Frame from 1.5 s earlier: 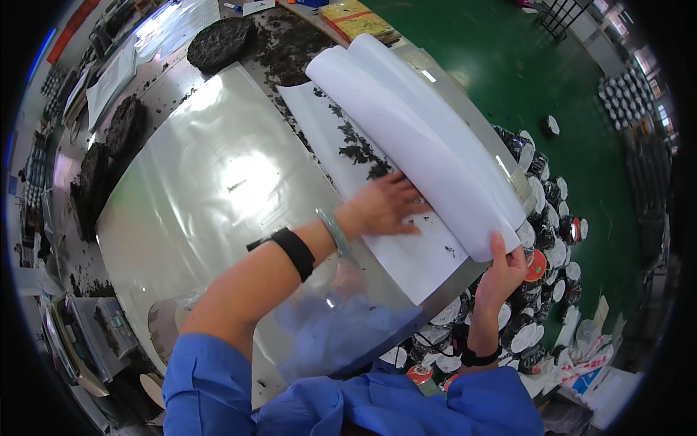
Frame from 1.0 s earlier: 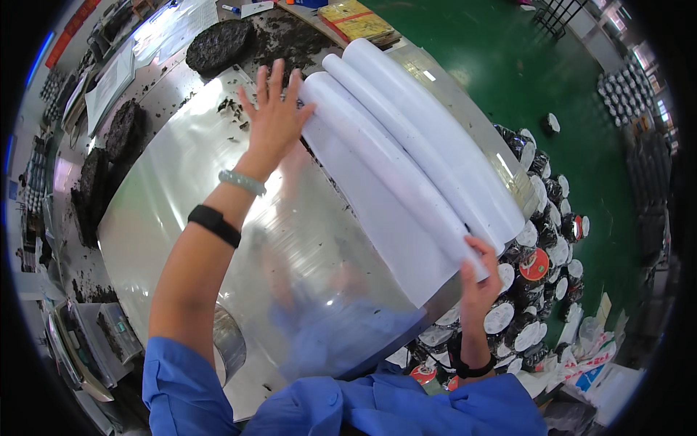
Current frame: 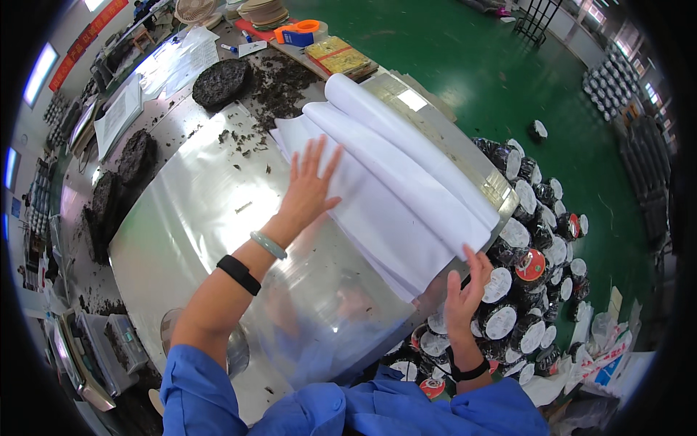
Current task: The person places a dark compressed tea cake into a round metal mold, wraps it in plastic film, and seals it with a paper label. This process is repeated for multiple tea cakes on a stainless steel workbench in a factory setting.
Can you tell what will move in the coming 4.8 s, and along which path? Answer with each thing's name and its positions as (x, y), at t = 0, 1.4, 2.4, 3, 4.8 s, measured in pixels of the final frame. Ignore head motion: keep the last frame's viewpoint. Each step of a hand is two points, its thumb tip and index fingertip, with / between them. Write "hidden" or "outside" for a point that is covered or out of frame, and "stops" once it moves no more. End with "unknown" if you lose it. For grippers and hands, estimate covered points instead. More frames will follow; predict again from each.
stack of white paper sheets: (387, 185) (383, 180) (416, 157) (405, 163) (340, 301)
left hand: (340, 192)/(340, 149) (385, 248)/(405, 218) (394, 303)/(428, 280) (326, 123)/(318, 130) (281, 275)/(292, 265)
right hand: (452, 271)/(468, 250) (484, 221)/(481, 220) (494, 211)/(493, 209) (485, 219)/(487, 216) (456, 260)/(449, 250)

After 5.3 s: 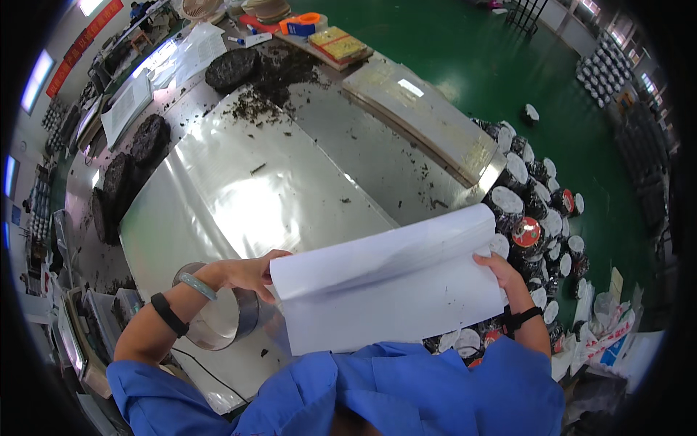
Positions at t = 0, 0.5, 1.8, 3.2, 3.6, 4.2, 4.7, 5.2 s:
stack of white paper sheets: (387, 283) (383, 242) (352, 141) (312, 164) (302, 160) (344, 173) (340, 158) (376, 154)
long flat metal plate: (425, 120) (425, 120) (425, 120) (421, 156) (435, 229) (480, 217) (405, 165) (428, 149)
left hand: (281, 301)/(293, 263) (286, 228)/(293, 243) (244, 146)/(239, 140) (260, 172)/(261, 161) (254, 164)/(258, 153) (305, 155)/(312, 141) (335, 165)/(336, 149) (381, 155)/(371, 131)
right hand: (472, 256)/(469, 253) (477, 239)/(470, 238) (435, 206)/(434, 195) (452, 166)/(466, 155) (459, 251)/(459, 253) (518, 213)/(505, 216) (426, 136)/(423, 156) (427, 150)/(445, 161)

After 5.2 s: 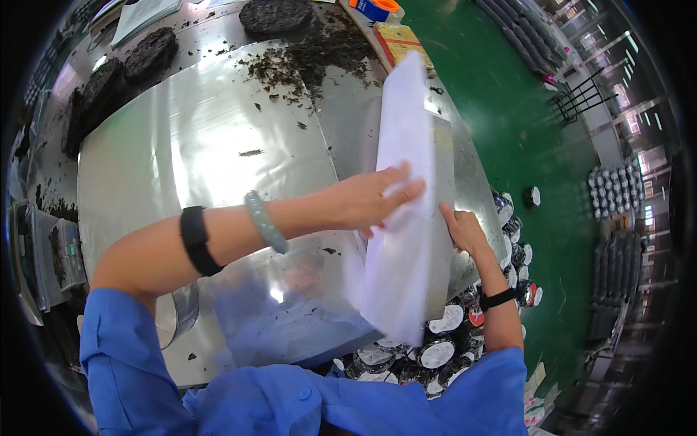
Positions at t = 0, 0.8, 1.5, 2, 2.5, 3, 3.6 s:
stack of white paper sheets: (397, 207) (410, 211) (435, 170) (434, 164) (445, 169) (404, 183) (411, 186)
long flat metal plate: (441, 207) (453, 174) hidden hidden hidden hidden hidden
left hand: (405, 215)/(403, 175) (362, 239)/(427, 221) (429, 213)/(456, 194) (427, 210)/(440, 197) (449, 192)/(419, 174) (362, 164)/(353, 146) (372, 204)/(355, 161)
right hand: (442, 211)/(451, 227) (434, 304)/(450, 294) (468, 223)/(495, 210) (460, 226)/(489, 214) (458, 224)/(472, 211) (388, 136)/(381, 120) (398, 112)/(401, 90)

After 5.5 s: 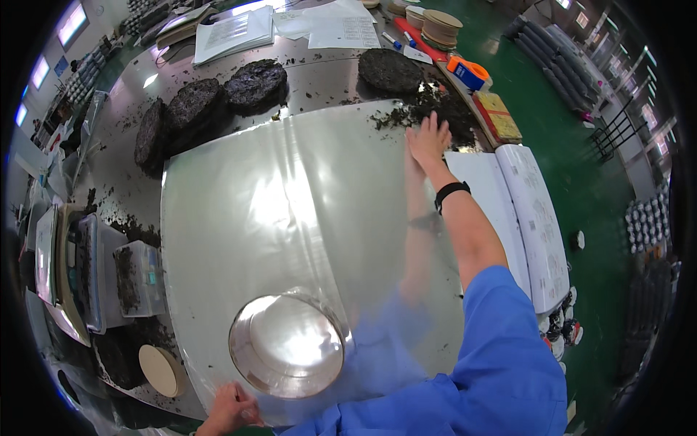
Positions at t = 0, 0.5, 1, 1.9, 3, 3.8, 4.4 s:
round metal ring mold: (289, 344) (289, 344) (289, 344) (281, 418) (295, 270) stops
stack of clear plastic sheets: (305, 245) (299, 237) (283, 249) (306, 267) stops
dark round tea cake: (390, 70) (390, 70) (390, 70) (390, 70) (390, 70) (354, 49) (430, 226)
dark round tea cake: hidden hidden hidden hidden hidden (341, 67) (424, 259)
tan cardboard disc: (161, 368) (161, 368) (161, 368) (161, 368) (161, 373) (163, 365) (261, 262)
left hand: (258, 417)/(252, 407) (257, 421)/(255, 414) (259, 411)/(256, 407) (226, 332)/(233, 335) (184, 386)/(166, 374) (185, 374)/(167, 359) (226, 295)/(239, 283)
right hand: (401, 132)/(415, 119) (389, 98)/(402, 89) (324, 108)/(329, 85) (347, 400)/(342, 391) (326, 120)/(330, 93) (373, 76)/(357, 45) (438, 278)/(431, 240)

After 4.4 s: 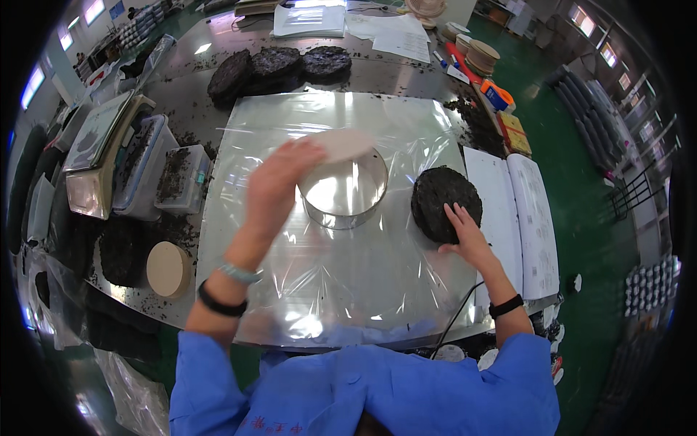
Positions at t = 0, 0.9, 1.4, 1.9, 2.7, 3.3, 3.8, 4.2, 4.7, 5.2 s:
round metal ring mold: (343, 187) (343, 187) (343, 187) (343, 187) (343, 187) (339, 214) (338, 214) (332, 226) hidden hidden
clear plastic film sheet: (343, 213) (343, 213) (337, 221) (338, 222) (336, 217) (334, 222) (342, 221) (332, 228) stops
dark round tea cake: (446, 201) (338, 179) (339, 189) (328, 213) (333, 223) (333, 223) (333, 223) (333, 223) hidden hidden
dark round tea cake: (438, 220) (440, 199) (440, 199) (440, 199) (440, 199) (445, 221) (456, 204) (355, 170) (339, 180) (336, 206)
left hand: (295, 168)/(315, 155) (324, 211)/(318, 150) (323, 223)/(320, 176) (315, 246)/(309, 201) (340, 278)/(337, 248) (328, 218)/(320, 180) (332, 211)/(326, 168) (328, 166)/(306, 127) (322, 187)/(287, 123) (319, 209)/(319, 173)
right hand: (445, 244)/(446, 206) (363, 209)/(350, 146) (359, 221)/(349, 173) (358, 304)/(355, 284) (371, 220)/(355, 199) (459, 223)/(478, 204) (488, 204)/(483, 194) (386, 165)/(383, 152) (358, 185)/(367, 166) (337, 224)/(332, 210)

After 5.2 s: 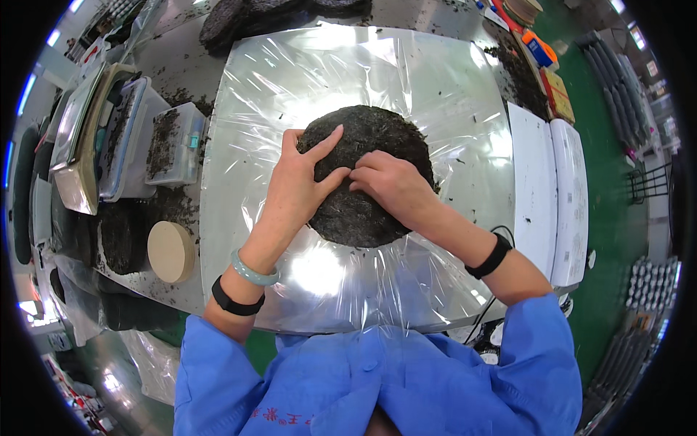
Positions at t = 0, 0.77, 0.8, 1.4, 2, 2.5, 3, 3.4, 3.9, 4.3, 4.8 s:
clear plastic film sheet: (359, 196) (359, 196) (359, 196) (359, 196) (359, 196) (355, 195) (357, 203) (355, 209) (360, 197) (390, 205) (384, 206)
dark round tea cake: (365, 172) (369, 177) (369, 177) (365, 179) (363, 183) (365, 180) (360, 174) (360, 179) (360, 186) (366, 188) (363, 192)
left hand: (342, 175)/(342, 130) (332, 172)/(343, 136) (332, 173)/(343, 137) (325, 169)/(333, 141) (265, 127)/(244, 115) (264, 157)/(223, 100) (373, 323)/(402, 305) (358, 323)/(358, 290) (365, 213)/(354, 215) (363, 225)/(387, 177) (380, 233)/(381, 212)
right hand: (365, 193)/(359, 176) (364, 202)/(350, 147) (362, 200)/(350, 147) (347, 215)/(344, 188) (338, 234)/(321, 185) (338, 229)/(322, 184) (335, 223)/(319, 179) unknown

